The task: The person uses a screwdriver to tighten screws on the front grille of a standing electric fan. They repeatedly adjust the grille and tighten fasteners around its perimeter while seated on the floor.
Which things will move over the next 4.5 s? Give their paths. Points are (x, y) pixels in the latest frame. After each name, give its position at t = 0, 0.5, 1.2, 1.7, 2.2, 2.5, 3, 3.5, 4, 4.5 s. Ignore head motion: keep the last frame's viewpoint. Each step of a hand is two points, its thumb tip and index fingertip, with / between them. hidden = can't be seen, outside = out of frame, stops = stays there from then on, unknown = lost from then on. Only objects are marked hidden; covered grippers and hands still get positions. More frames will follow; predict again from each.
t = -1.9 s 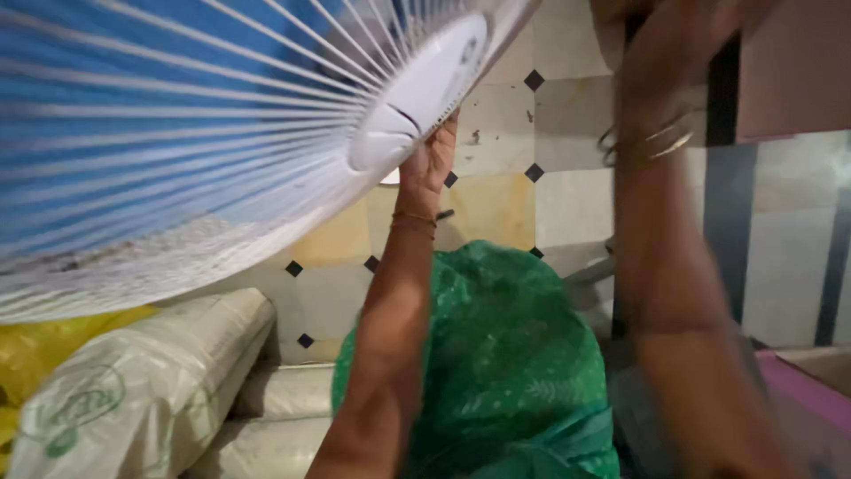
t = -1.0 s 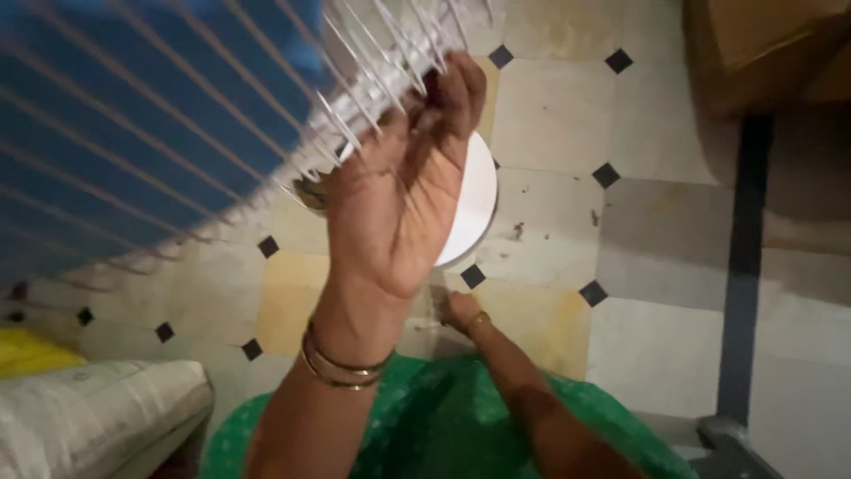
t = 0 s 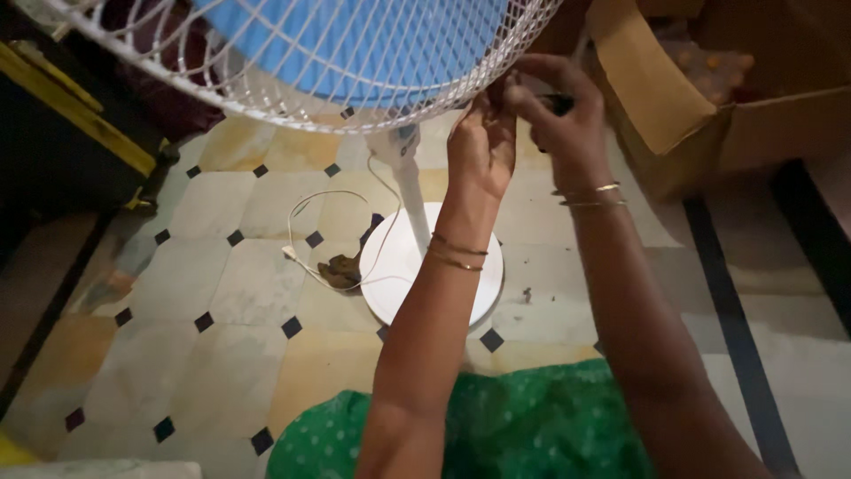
black-handled screwdriver: (558, 102) (537, 86) (522, 100) (511, 107) (551, 113) (542, 142) (506, 157) (462, 162) (449, 157) (459, 153)
white pedestal fan with blue blades: (366, 60) (364, 67) (375, 62) (368, 53) (366, 54) (368, 52) (394, 62) (443, 68) (449, 81) (459, 80)
left hand: (479, 93)/(494, 73) (469, 98)/(492, 84) (476, 94)/(470, 77) (465, 95)/(476, 79) (464, 93)/(472, 74) (472, 90)/(479, 74) (485, 96)/(490, 86) (512, 99)/(513, 84) (515, 92)/(519, 82) (522, 93)/(527, 79)
right hand: (511, 100)/(524, 69) (476, 92)/(495, 76) (495, 85)/(500, 68) (487, 89)/(495, 70) (511, 103)/(514, 93) (535, 149)/(525, 139) (502, 165)/(499, 136) (473, 158)/(469, 151) (462, 151)/(463, 135) (471, 146)/(470, 137)

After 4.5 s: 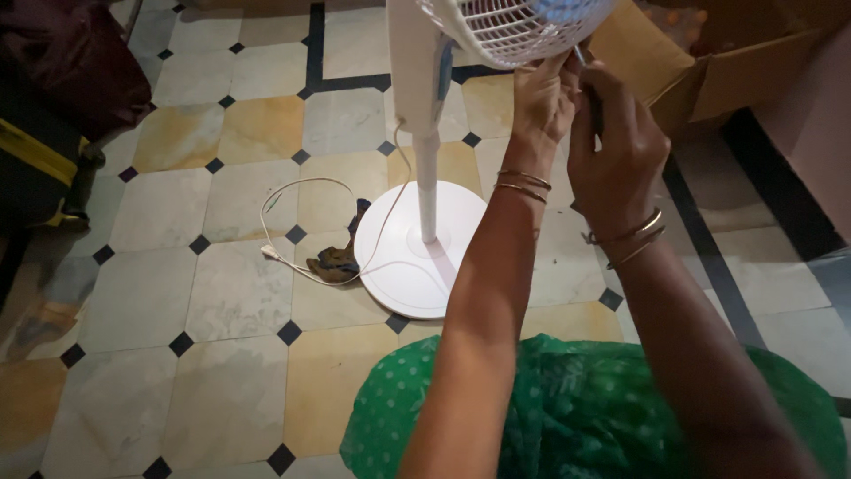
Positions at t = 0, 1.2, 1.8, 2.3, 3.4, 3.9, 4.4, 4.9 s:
black-handled screwdriver: (592, 93) (580, 66) (585, 56) (700, 52) (624, 75) (606, 78) (594, 77) (574, 88)
white pedestal fan with blue blades: (492, 35) (493, 27) (477, 24) (459, 17) (442, 2) (439, 12) (448, 9) (466, 6)
left hand: (563, 45)/(566, 31) (565, 41)/(566, 26) (553, 46)/(555, 33) (545, 51)/(543, 28) (542, 45)/(545, 33) (544, 40)/(543, 33) (549, 49)/(542, 47) (588, 36)/(565, 34)
right hand: (584, 89)/(591, 77) (565, 101)/(571, 71) (594, 81)/(588, 75) (737, 42)/(721, 58) (586, 7)/(579, 15) (578, 5)/(573, 23) outside/(558, 32) (579, 10)/(575, 7)

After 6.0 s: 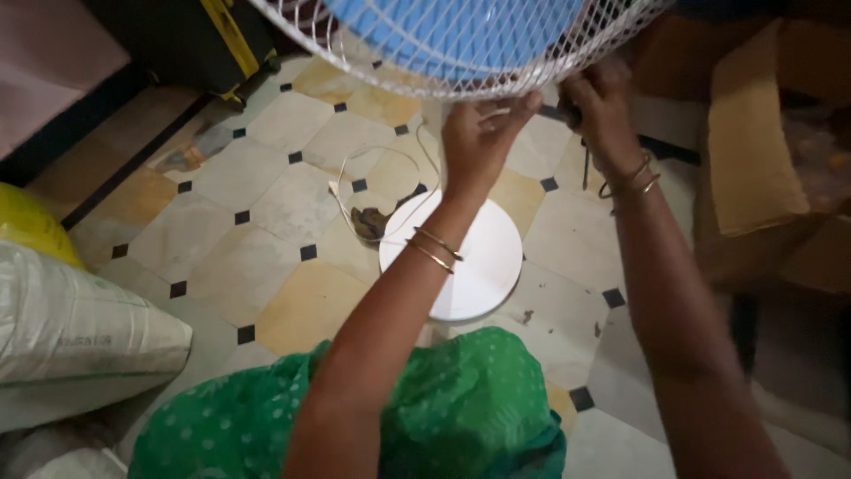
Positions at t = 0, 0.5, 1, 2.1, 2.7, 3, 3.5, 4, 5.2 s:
black-handled screwdriver: (582, 136) (578, 144) (563, 155) (584, 152) (584, 142) (586, 151) (607, 156) (602, 143) (608, 145)
white pedestal fan with blue blades: (459, 48) (446, 62) (467, 46) outside outside (518, 3) (510, 36) (512, 17) (490, 15)
left hand: (533, 99)/(521, 90) (456, 74)/(336, 31) (470, 80)/(362, 21) (450, 57)/(334, 26) (437, 51)/(345, 13) (443, 57)/(356, 17) (453, 60)/(370, 11) (532, 102)/(529, 93) (552, 74)/(546, 81)
right hand: (569, 74)/(564, 83) (581, 75)/(572, 96) (585, 81)/(584, 89) (581, 64)/(579, 70) (586, 54)/(592, 63) (590, 65)/(590, 76) (593, 65)/(581, 86) (586, 61)/(576, 81) (578, 63)/(572, 82)

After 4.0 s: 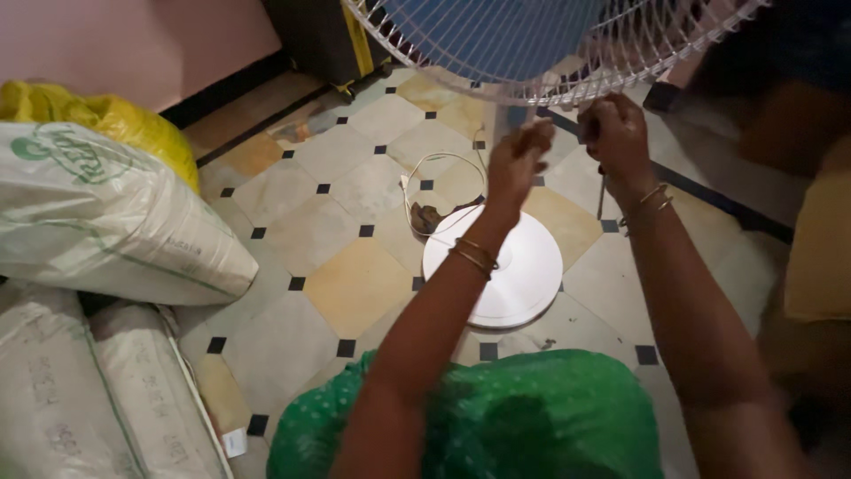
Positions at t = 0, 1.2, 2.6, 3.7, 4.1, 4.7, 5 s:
white pedestal fan with blue blades: (539, 53) (519, 49) (510, 51) (521, 40) stops
left hand: (542, 128)/(546, 121) (567, 108)/(565, 114) (546, 108)/(566, 104) (569, 103)/(561, 106) (551, 108)/(567, 101) (543, 106)/(564, 100) (545, 103)/(563, 99)

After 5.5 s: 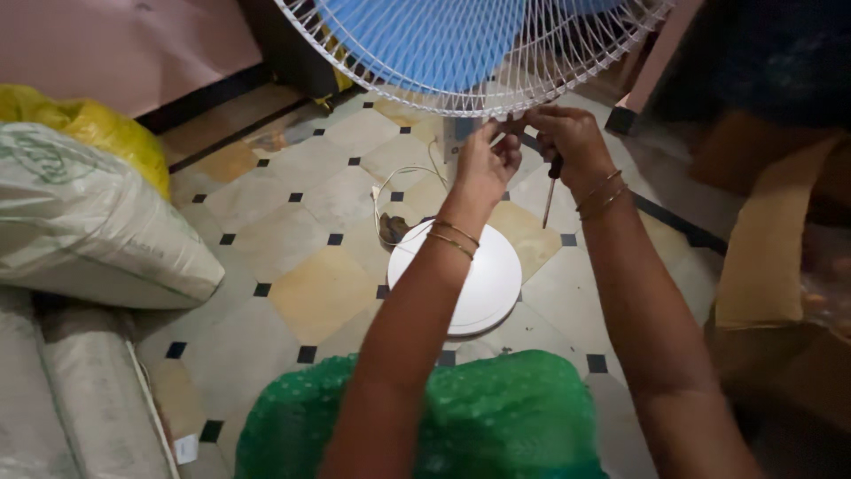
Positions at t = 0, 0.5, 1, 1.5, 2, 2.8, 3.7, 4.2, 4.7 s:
black-handled screwdriver: (555, 174) (558, 181) (551, 179) (543, 204) (553, 235) (536, 204) (544, 202) (544, 195) (549, 207)
white pedestal fan with blue blades: (468, 60) (472, 61) (491, 45) (498, 31) (503, 62) (476, 109) (447, 87) (444, 91) (473, 105)
left hand: (491, 122)/(504, 121) (494, 124)/(504, 120) (503, 139)/(509, 135) (499, 179)/(508, 178) (458, 169)/(475, 166) (491, 146)/(512, 154) (481, 142)/(500, 152) (480, 148)/(501, 158) (499, 153)/(495, 148)
right hand: (535, 116)/(528, 115) (533, 116)/(528, 121) (535, 121)/(528, 128) (536, 162)/(536, 168) (542, 203)/(544, 205) (520, 145)/(517, 148) (529, 142)/(522, 138) (513, 146)/(512, 147) (521, 135)/(523, 135)

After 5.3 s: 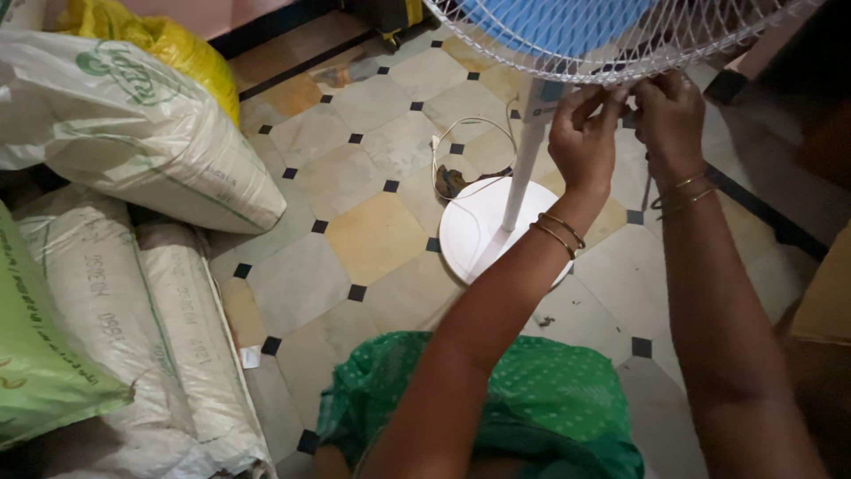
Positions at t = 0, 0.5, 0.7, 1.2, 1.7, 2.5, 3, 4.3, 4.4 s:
black-handled screwdriver: (649, 176) (641, 170) (641, 166) (640, 156) (637, 177) (626, 170) (621, 168) (630, 176) (632, 175)
white pedestal fan with blue blades: (585, 43) (576, 42) (576, 43) (562, 26) (564, 27) (558, 16) stops
left hand: (618, 91)/(601, 86) (619, 90)/(599, 94) (619, 91)/(601, 94) (598, 96)/(585, 87) (590, 96)/(594, 95) (605, 95)/(618, 85) (623, 87)/(619, 90) (617, 86)/(603, 92) (618, 86)/(606, 92)

